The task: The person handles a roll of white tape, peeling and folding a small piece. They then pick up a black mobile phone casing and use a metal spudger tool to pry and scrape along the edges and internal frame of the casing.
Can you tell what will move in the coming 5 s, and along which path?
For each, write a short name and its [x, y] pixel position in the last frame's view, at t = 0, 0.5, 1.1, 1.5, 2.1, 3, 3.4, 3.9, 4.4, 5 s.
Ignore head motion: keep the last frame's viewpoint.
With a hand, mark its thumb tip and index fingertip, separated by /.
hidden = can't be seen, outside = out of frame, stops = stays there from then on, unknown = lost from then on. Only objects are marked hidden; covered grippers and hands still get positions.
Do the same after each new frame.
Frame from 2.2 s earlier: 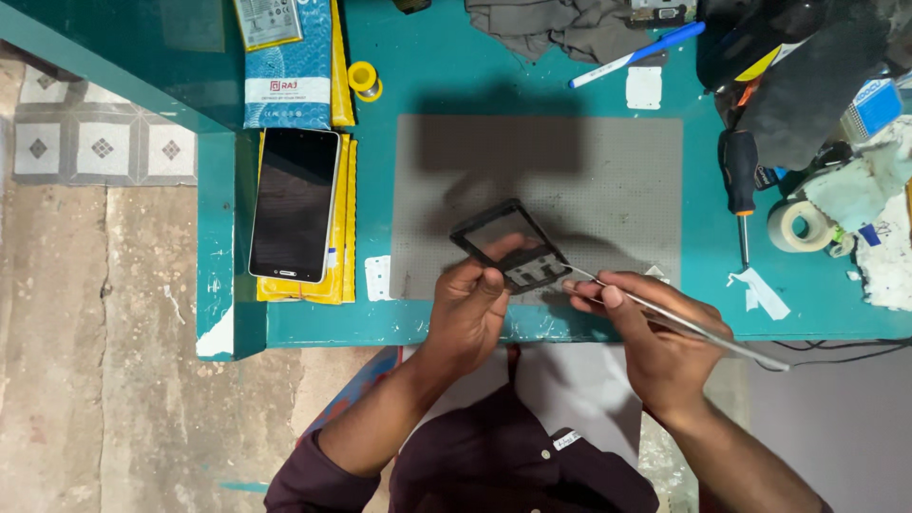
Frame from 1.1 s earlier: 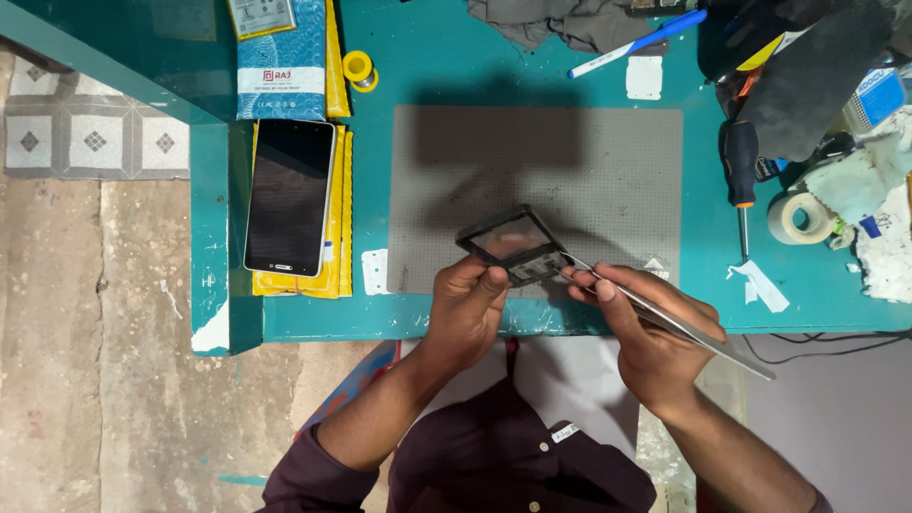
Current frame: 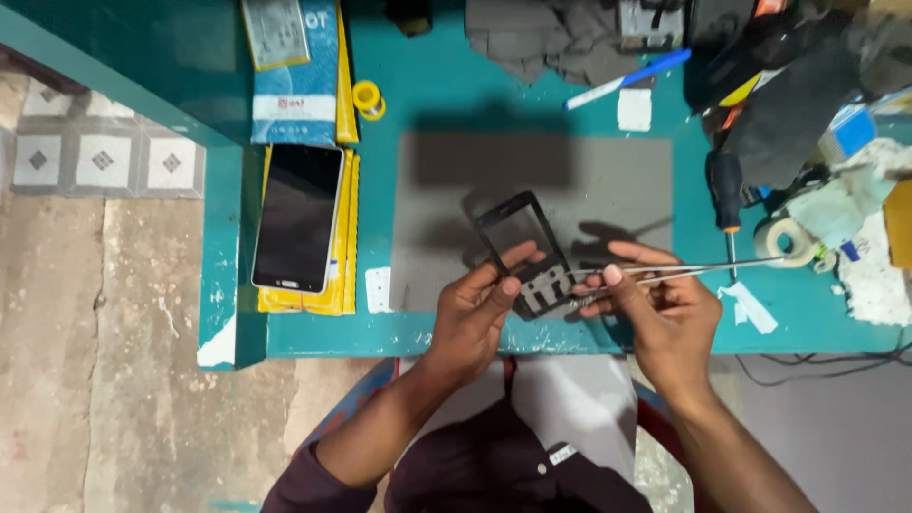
black phone casing: [526, 254] [529, 256] [527, 254] [523, 256] [529, 257] [542, 269] [548, 276] [569, 285] [574, 294] [560, 284]
metal spudger tool: [681, 269] [675, 268] [667, 272] [664, 279] [673, 283] [675, 324] [671, 328] [671, 306] [677, 294] [682, 313]
left hand: [512, 282]/[529, 249] [515, 282]/[529, 250] [511, 277]/[532, 249] [503, 273]/[529, 246] [514, 279]/[530, 248] [527, 296]/[539, 271] [528, 303]/[542, 279] [543, 319]/[553, 302] [543, 325]/[553, 305] [536, 317]/[547, 313]
right hand: [613, 269]/[612, 244] [614, 267]/[611, 241] [612, 275]/[602, 255] [603, 284]/[597, 266] [608, 288]/[606, 272] [596, 311]/[603, 296] [596, 314]/[603, 299] stops

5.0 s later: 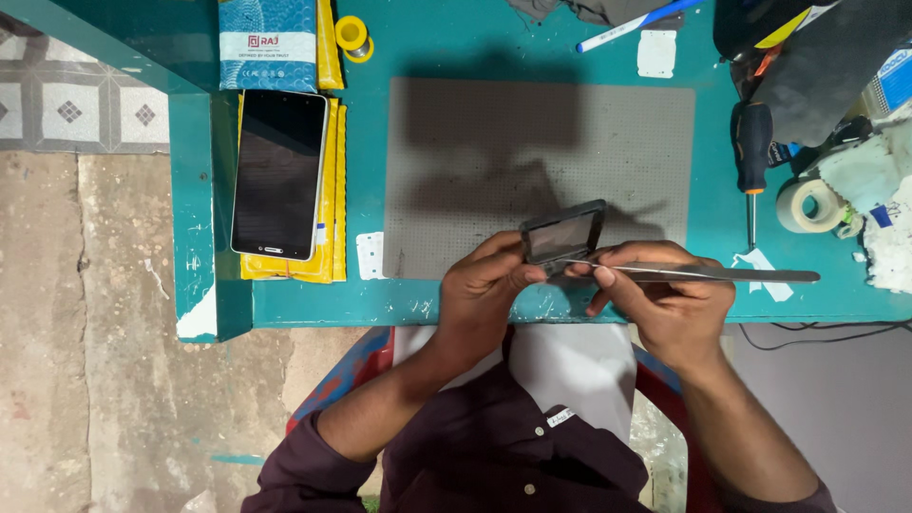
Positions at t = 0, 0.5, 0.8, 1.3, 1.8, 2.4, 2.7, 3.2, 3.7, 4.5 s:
black phone casing: [563, 239] [567, 238] [566, 237] [585, 249] [585, 249] [582, 248] [579, 246] [507, 291] [484, 304] [546, 220]
metal spudger tool: [701, 272] [695, 288] [694, 289] [684, 282] [662, 287] [657, 308] [653, 310] [538, 396] [513, 383] [656, 308]
left hand: [536, 275]/[547, 271] [538, 273]/[549, 269] [537, 273]/[550, 264] [540, 281]/[556, 267] [543, 276]/[558, 251] [539, 271]/[554, 250] [535, 268]/[553, 248] [501, 276]/[513, 272] [461, 305]/[474, 295] [530, 260]/[546, 230]
right hand: [606, 269]/[605, 259] [598, 273]/[601, 263] [596, 274]/[599, 265] [589, 282]/[591, 266] [578, 289]/[581, 273] [575, 298]/[574, 282] [575, 299]/[572, 285] [526, 342]/[523, 321] [518, 341]/[505, 322] [573, 282]/[573, 261]

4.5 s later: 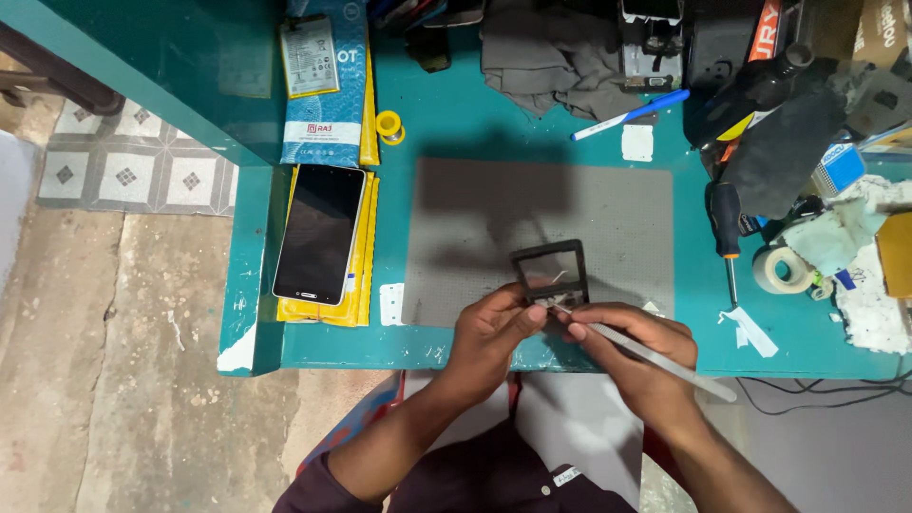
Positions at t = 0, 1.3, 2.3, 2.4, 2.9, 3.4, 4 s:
black phone casing: [551, 278] [570, 282] [574, 294] [572, 296] [739, 244] outside hidden
metal spudger tool: [648, 355] [640, 352] [658, 347] [660, 350] [884, 337] [872, 239] [861, 149]
left hand: [538, 312]/[552, 287] [556, 317]/[566, 296] [556, 322]/[561, 318] [556, 322]/[560, 319] [548, 312]/[557, 292] [547, 317]/[564, 305] [487, 381]/[505, 368]
right hand: [576, 331]/[575, 312] [576, 311]/[579, 296] [578, 326]/[577, 313] [579, 325]/[577, 312] [772, 274]/[782, 264] outside [852, 191]/[893, 190]

